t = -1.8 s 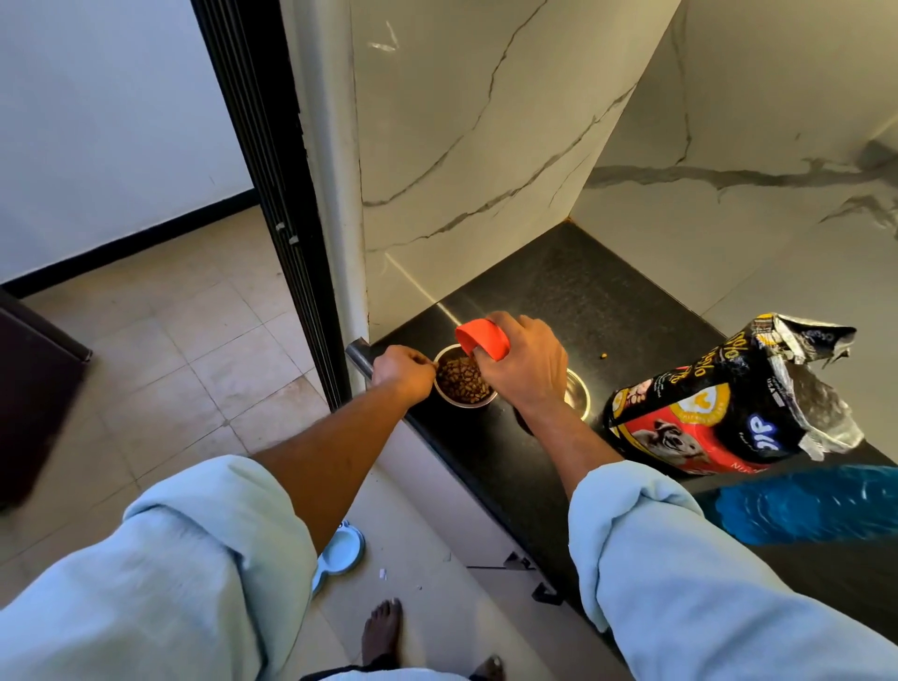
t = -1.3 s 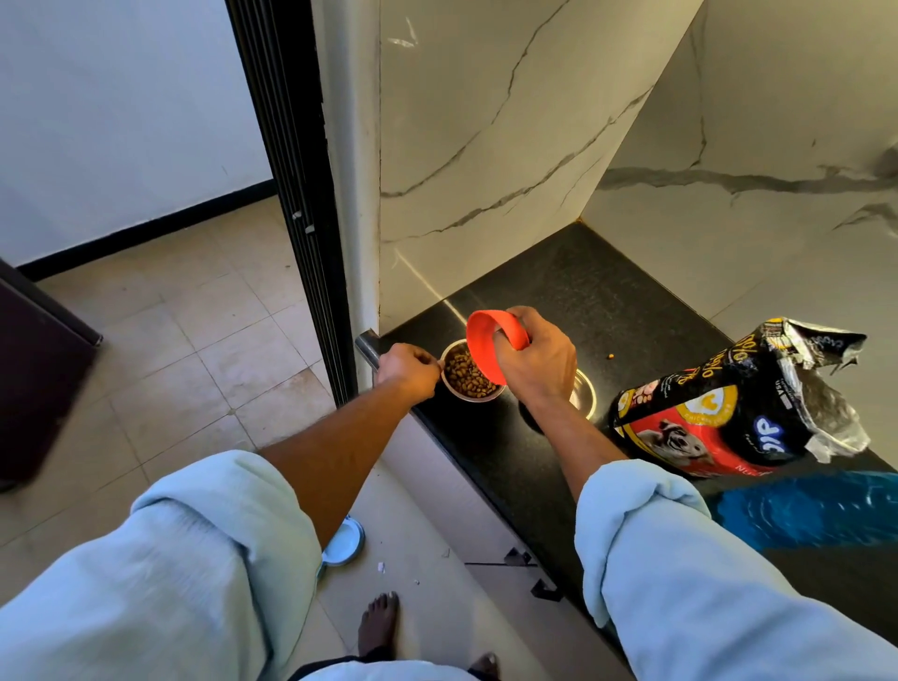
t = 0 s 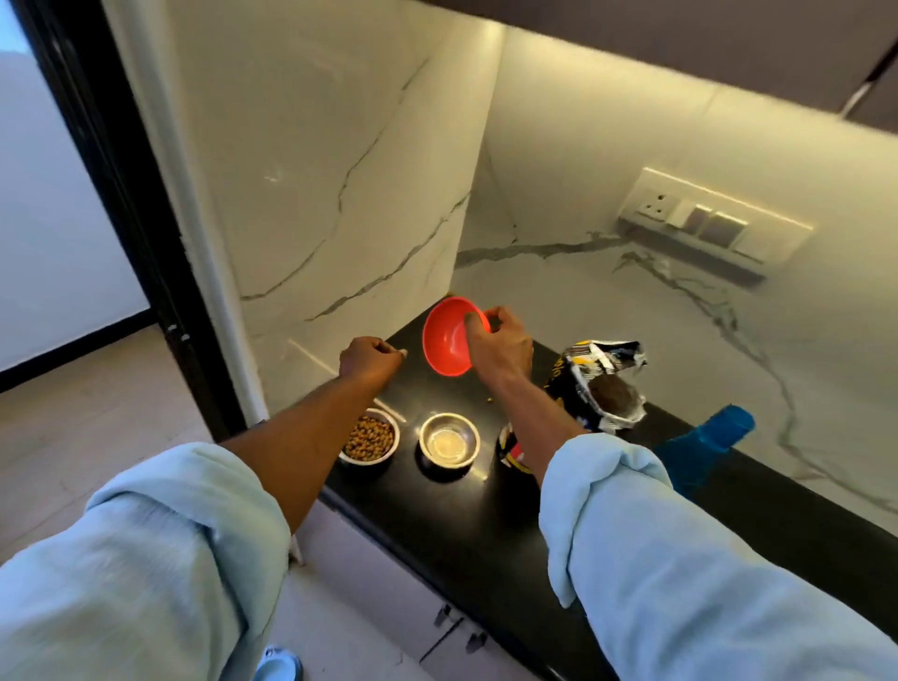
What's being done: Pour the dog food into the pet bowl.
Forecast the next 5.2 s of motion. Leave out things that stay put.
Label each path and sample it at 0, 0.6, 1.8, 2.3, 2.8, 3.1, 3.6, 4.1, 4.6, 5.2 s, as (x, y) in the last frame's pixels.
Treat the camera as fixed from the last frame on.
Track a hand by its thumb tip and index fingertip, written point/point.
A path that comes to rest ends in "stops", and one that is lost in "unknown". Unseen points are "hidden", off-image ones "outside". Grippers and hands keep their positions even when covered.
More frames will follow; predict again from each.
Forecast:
red plastic scoop cup: (453, 337) (610, 362) (604, 381) (627, 327) (502, 311) (419, 357) (373, 398) (371, 395) (362, 403) (388, 377)
left hand: (405, 351)/(397, 360) (539, 432)/(532, 391) (547, 431)/(537, 395) (546, 420)/(528, 389) (451, 388)/(431, 370) (372, 403)/(353, 397) (332, 445)/(325, 453) (330, 443)/(330, 446) (332, 443)/(330, 446) (344, 406)/(338, 414)
right hand: (471, 312)/(476, 319) (628, 318)/(643, 357) (595, 336)/(628, 362) (651, 291)/(662, 318) (517, 266)/(523, 299) (417, 313)/(433, 337) (353, 379)/(376, 375) (355, 389)/(377, 374) (346, 400)/(367, 380) (389, 348)/(403, 348)

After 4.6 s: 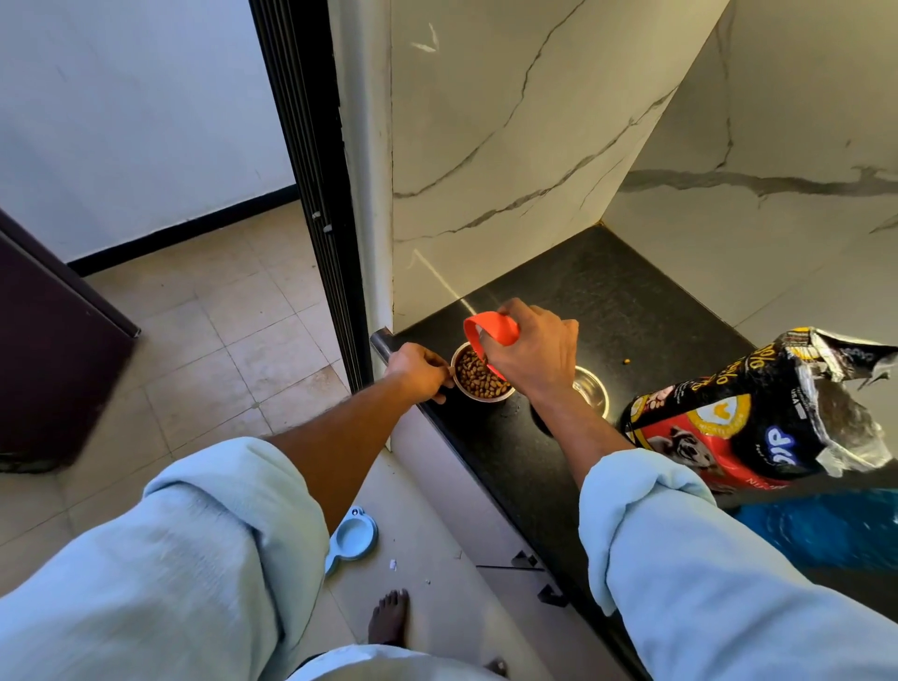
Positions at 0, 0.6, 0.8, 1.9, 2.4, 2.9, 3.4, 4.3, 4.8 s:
red plastic scoop cup: (490, 336) (529, 315) (582, 290) (788, 416) (785, 415) (782, 370) (796, 318) (811, 301) (807, 277)
black and red dog food bag: (751, 417) (751, 417) (751, 417) (768, 426) (752, 422) (755, 381) (760, 334) (760, 321) (759, 325)
left hand: (450, 369)/(447, 370) (472, 335)/(464, 341) (516, 318)/(506, 322) (716, 460)/(710, 380) (719, 451)/(720, 377) (743, 388)/(738, 352) (752, 343)/(748, 313) (742, 324)/(730, 299) (682, 367)/(660, 329)
right hand: (478, 331)/(502, 312) (543, 284)/(556, 286) (614, 252)/(611, 273) outside/(874, 395) (836, 456)/(790, 433) (817, 414)/(804, 389) (815, 361)/(809, 345) (814, 348)/(812, 335) (746, 391)/(748, 386)

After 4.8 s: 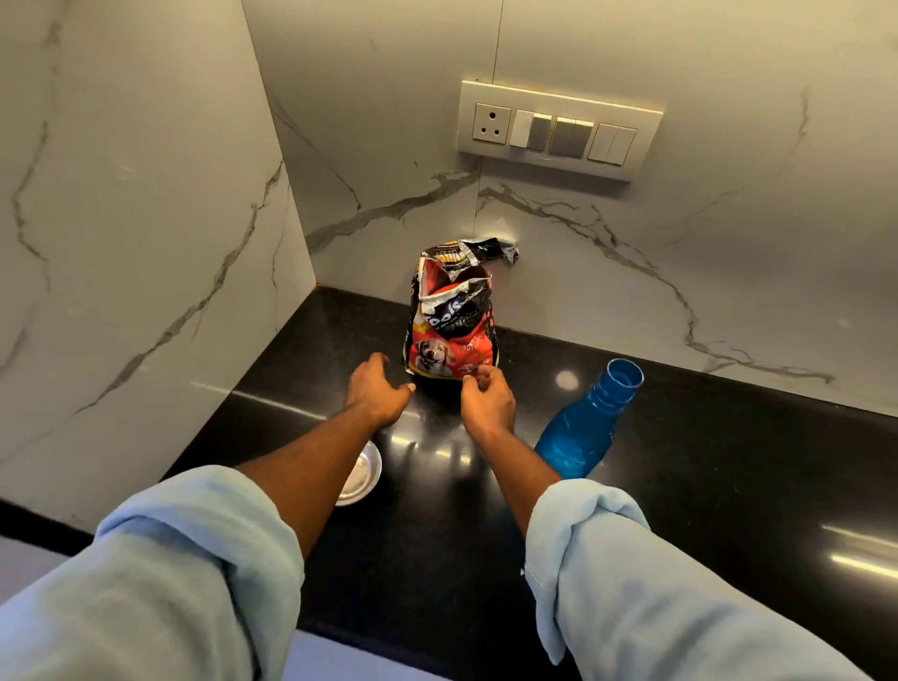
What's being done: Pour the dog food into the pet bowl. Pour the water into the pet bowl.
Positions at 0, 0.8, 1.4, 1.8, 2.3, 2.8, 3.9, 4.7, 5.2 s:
blue plastic water bottle: (584, 427) (584, 427) (575, 437) (496, 425) (416, 428) (438, 426) (453, 437) (458, 438) (464, 441)
left hand: (413, 386)/(385, 362) (483, 465)/(468, 449) (484, 483)/(471, 468) (418, 474)/(408, 470) (320, 498)/(307, 504) (324, 500)/(309, 496) (310, 487)/(310, 480) (310, 485)/(308, 482) (319, 488)/(319, 486)
right hand: (465, 378)/(470, 370) (537, 513)/(562, 531) (534, 458)/(600, 396) (474, 460)/(490, 382) (408, 469)/(391, 393) (423, 471)/(404, 397) (441, 484)/(411, 424) (447, 486)/(410, 425) (454, 489)/(416, 428)

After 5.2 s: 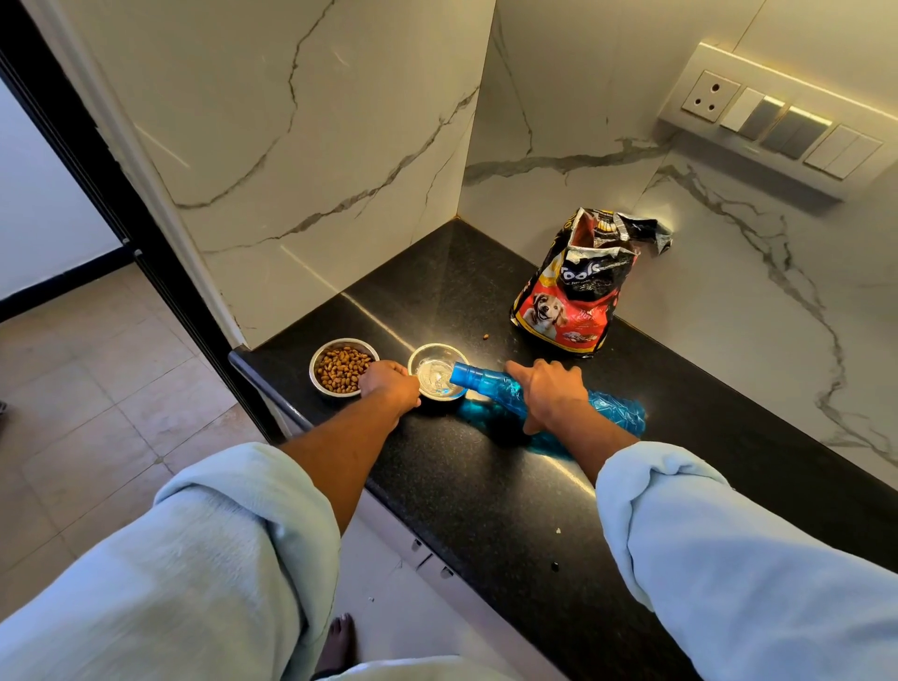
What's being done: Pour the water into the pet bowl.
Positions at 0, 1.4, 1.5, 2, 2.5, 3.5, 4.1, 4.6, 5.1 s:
blue plastic water bottle: (547, 397) (547, 401) (547, 400) (519, 379) (584, 359) (693, 328) stops
left hand: (409, 383)/(410, 380) (409, 391)/(404, 386) (407, 390)/(403, 385) (408, 382)/(393, 389) (460, 356)/(444, 359) (578, 350)/(569, 348) (558, 347)/(542, 348) (414, 354)/(402, 361) (311, 375)/(290, 382)
right hand: (524, 432)/(509, 368) (525, 432)/(508, 369) (524, 432)/(507, 368) (505, 413)/(510, 344) (556, 362)/(598, 316) (669, 326)/(718, 304) (648, 364)/(687, 373) (514, 400)/(519, 407) (459, 390)/(466, 392)

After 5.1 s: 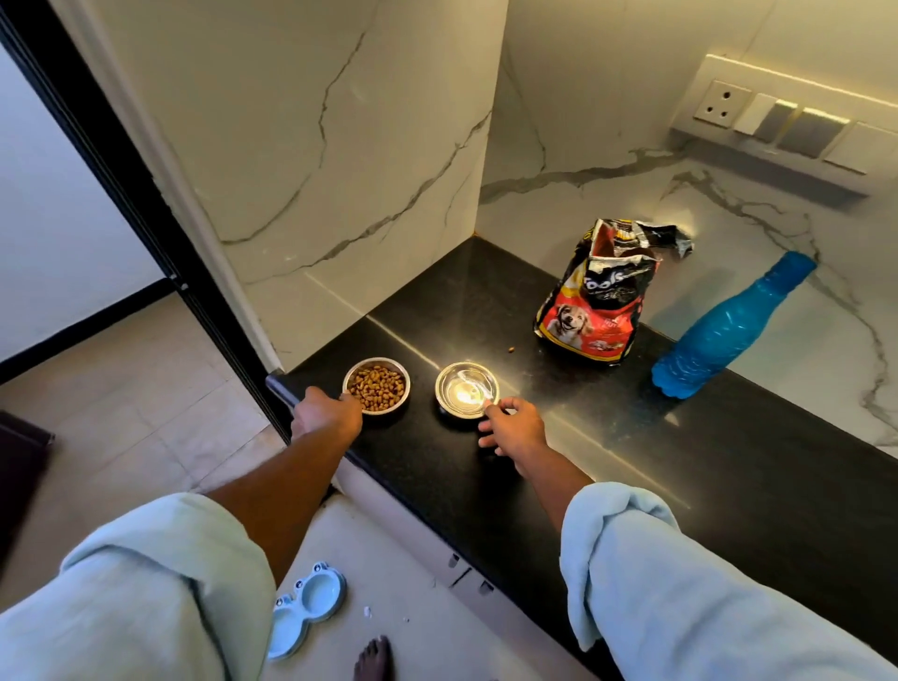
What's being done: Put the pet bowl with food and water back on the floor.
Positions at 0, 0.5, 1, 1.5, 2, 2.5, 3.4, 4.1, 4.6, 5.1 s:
steel pet bowl with kibble: (376, 386) (375, 387) (365, 395) (330, 434) (242, 520) (172, 575) (211, 617) (264, 632) (275, 628) (277, 630)
shiny steel pet bowl: (466, 390) (469, 393) (466, 397) (429, 422) (353, 460) (274, 522) (275, 590) (314, 603) (320, 597) (317, 595)
left hand: (345, 395)/(324, 403) (353, 396)/(342, 388) (339, 401)/(333, 395) (302, 443)/(295, 438) (210, 537)/(208, 531) (144, 589)/(142, 586) (187, 636)/(185, 633) (248, 648)/(248, 646) (263, 642)/(262, 640) (265, 644)/(264, 644)
right hand: (488, 403)/(495, 405) (492, 405)/(503, 397) (489, 412)/(502, 404) (455, 433)/(468, 420) (387, 466)/(387, 456) (312, 523)/(312, 516) (300, 584)/(301, 577) (333, 597)/(333, 593) (337, 589)/(336, 586) (334, 588)/(335, 586)

